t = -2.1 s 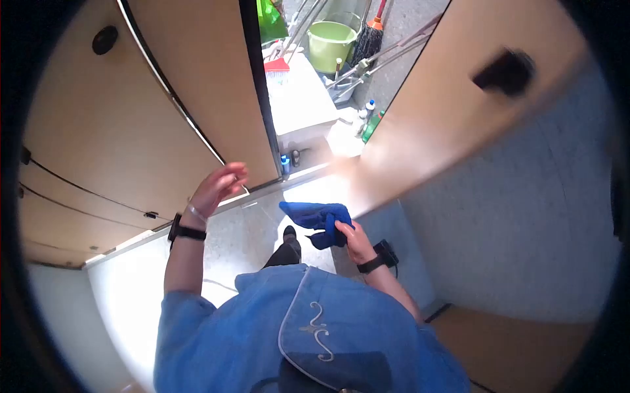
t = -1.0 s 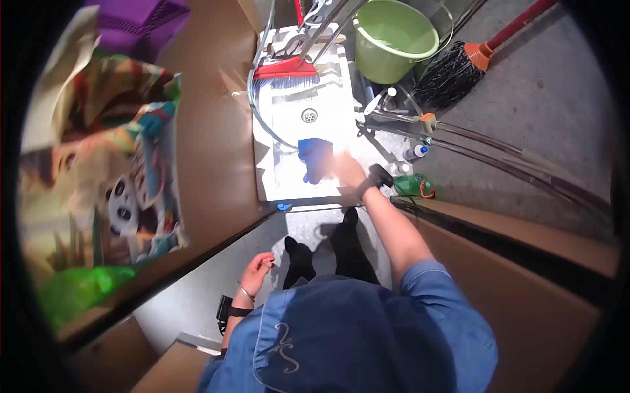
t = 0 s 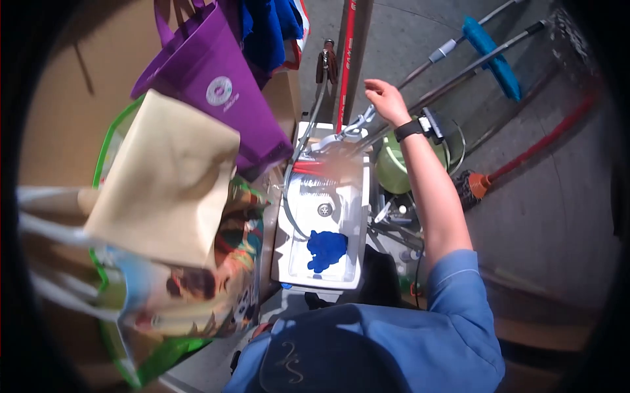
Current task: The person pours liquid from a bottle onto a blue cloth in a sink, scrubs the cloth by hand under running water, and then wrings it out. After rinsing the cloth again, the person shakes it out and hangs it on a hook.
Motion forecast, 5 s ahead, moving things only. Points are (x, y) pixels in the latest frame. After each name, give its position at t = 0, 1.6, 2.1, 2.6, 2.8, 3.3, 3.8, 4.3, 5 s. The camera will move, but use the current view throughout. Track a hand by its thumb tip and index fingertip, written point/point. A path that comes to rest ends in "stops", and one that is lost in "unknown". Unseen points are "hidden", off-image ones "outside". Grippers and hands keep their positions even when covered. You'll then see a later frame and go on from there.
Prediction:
white bottle with green collar: (391, 269) (391, 269) (391, 269) (391, 269) (391, 269) (391, 269) (395, 272) (371, 266) (314, 287)
white bottle cap: (399, 269) (399, 269) (399, 269) (399, 269) (399, 269) (399, 269) (396, 266) (390, 259) (393, 249)

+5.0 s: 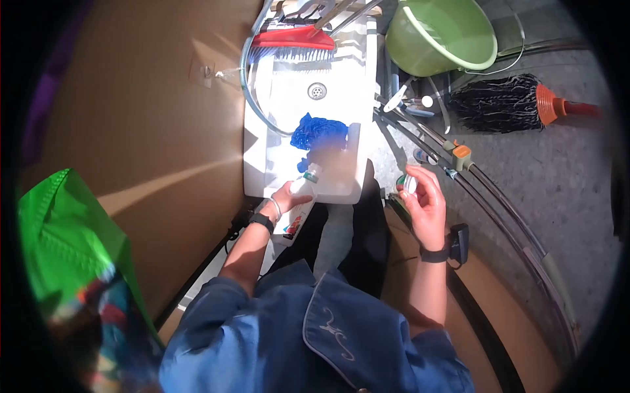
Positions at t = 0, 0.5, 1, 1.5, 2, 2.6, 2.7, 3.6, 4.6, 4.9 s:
blue cloth: (319, 137) (319, 137) (319, 137) (319, 137) (319, 137) (319, 137) (319, 137) (319, 137) (302, 160) (306, 139)
white bottle with green collar: (297, 204) (294, 205) (301, 212) (290, 218) (297, 230) (394, 180) (400, 172) (414, 164) stops
white bottle cap: (409, 184) (411, 199) (377, 207) (361, 205) (332, 231) (435, 192) (442, 190) hidden (430, 172) (430, 172)
left hand: (311, 201)/(304, 189) (308, 195)/(301, 185) (309, 210)/(303, 188) (300, 216)/(291, 193) (304, 246)/(315, 209) (369, 209)/(372, 169) (355, 199)/(355, 168) (298, 152)/(298, 149) (304, 146)/(310, 146) (303, 136)/(308, 133)
right hand: (403, 193)/(408, 170) (404, 206)/(410, 186) (374, 214)/(376, 191) (357, 213)/(359, 192) (344, 232)/(331, 214) (422, 189)/(423, 187) (436, 184)/(436, 185) (416, 169)/(416, 167) (301, 160)/(301, 155) (306, 141)/(310, 141)

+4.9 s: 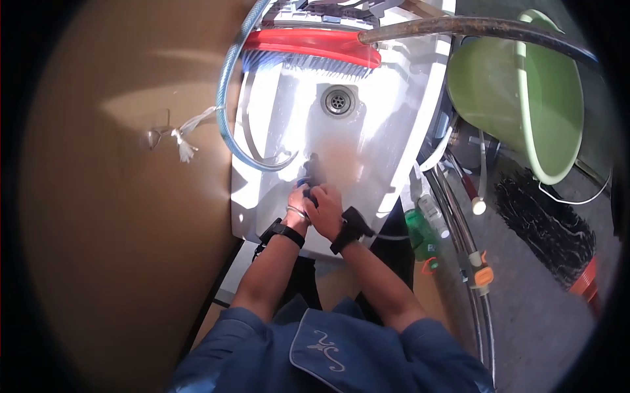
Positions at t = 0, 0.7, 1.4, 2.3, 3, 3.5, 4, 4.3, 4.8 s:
blue cloth: (312, 177) (314, 176) (315, 171) (317, 187) (325, 169) (327, 173) (328, 171) (324, 181) (322, 172)
left hand: (309, 182)/(316, 176) (290, 175)/(310, 174) (294, 183)/(309, 185) (292, 185)/(309, 189) (294, 188)/(317, 193) (301, 188)/(312, 186) (302, 205)/(314, 197) (302, 190)/(315, 192) (296, 205)/(303, 190)
right hand: (311, 194)/(316, 191) (283, 221)/(288, 214) (319, 171)/(321, 165) (306, 211)/(301, 202) (311, 197)/(315, 179) (303, 194)/(309, 192) (309, 197)/(309, 195) (291, 227)/(288, 226) (308, 209)/(307, 186)

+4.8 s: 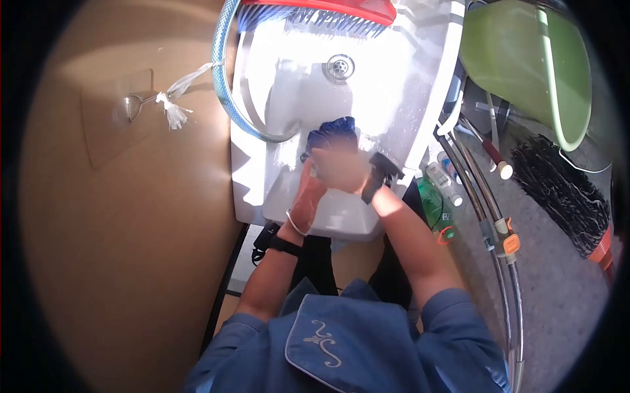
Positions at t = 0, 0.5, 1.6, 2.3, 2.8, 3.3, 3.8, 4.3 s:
blue cloth: (332, 140) (325, 162) (324, 158) (335, 189) (317, 166) (338, 171) (332, 127) (316, 146)
left hand: (309, 178)/(314, 161) (311, 164)/(325, 159) (300, 153)/(323, 149) (318, 161)/(330, 159) (298, 158)/(323, 158) (329, 168)/(340, 161) (315, 188)/(305, 161) (330, 174)/(339, 145)
right hand: (321, 183)/(317, 156) (317, 168)/(325, 166) (322, 199)/(317, 186) (326, 160)/(329, 156) (296, 215)/(294, 206) (329, 158)/(338, 155) (356, 129)/(352, 115) (330, 158)/(327, 149)

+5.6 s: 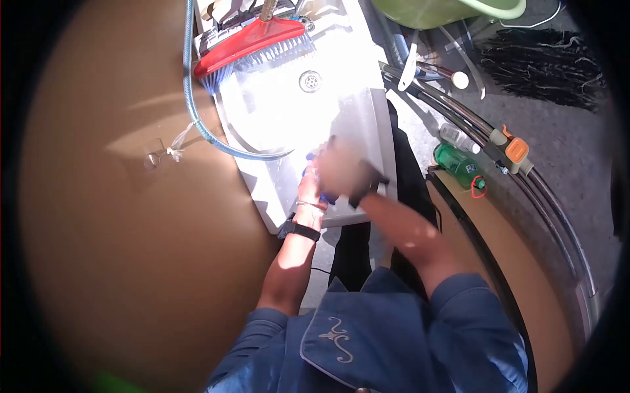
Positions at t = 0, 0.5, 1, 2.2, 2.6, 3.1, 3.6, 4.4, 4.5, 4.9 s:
blue cloth: (323, 177) (320, 159) (317, 147) (307, 96) (303, 95) (311, 111) (312, 114) (319, 162) (316, 136) (305, 174)
left hand: (310, 162)/(323, 162) (309, 169)/(310, 166) (316, 164)/(315, 166) (299, 164)/(295, 164) (304, 176)/(298, 172) (285, 172)/(287, 169) (300, 174)/(309, 177) (298, 172)/(305, 174) (296, 174)/(305, 176) (308, 173)/(312, 168)
right hand: (313, 161)/(320, 166) (233, 104)/(224, 85) unknown

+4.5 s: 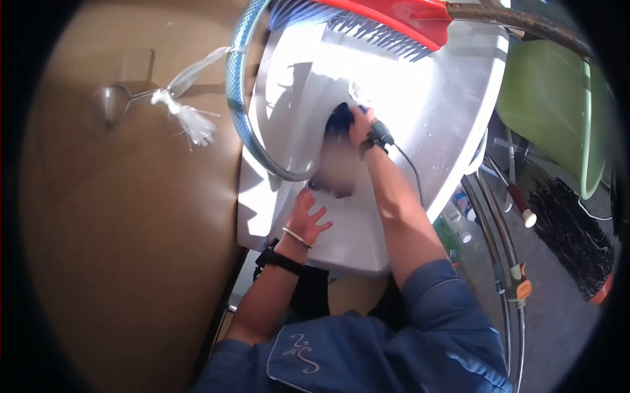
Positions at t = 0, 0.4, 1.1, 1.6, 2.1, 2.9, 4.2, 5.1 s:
blue cloth: (337, 147) (319, 198) (351, 119) (362, 96) (353, 121) (350, 117) (326, 228) (341, 157)
left hand: (306, 190)/(307, 191) (319, 196)/(329, 194) (315, 231)/(315, 211) (313, 238)/(319, 229) (317, 241)/(321, 234) (318, 241)/(321, 235) (324, 194)/(336, 196) (319, 163)/(344, 169)
right hand: (345, 133)/(345, 120) (311, 203)/(318, 201) (352, 88)/(358, 79) (337, 143)/(329, 128) (320, 175)/(316, 168) (337, 139)/(337, 137) (308, 248)/(317, 241) (320, 233)/(328, 221)

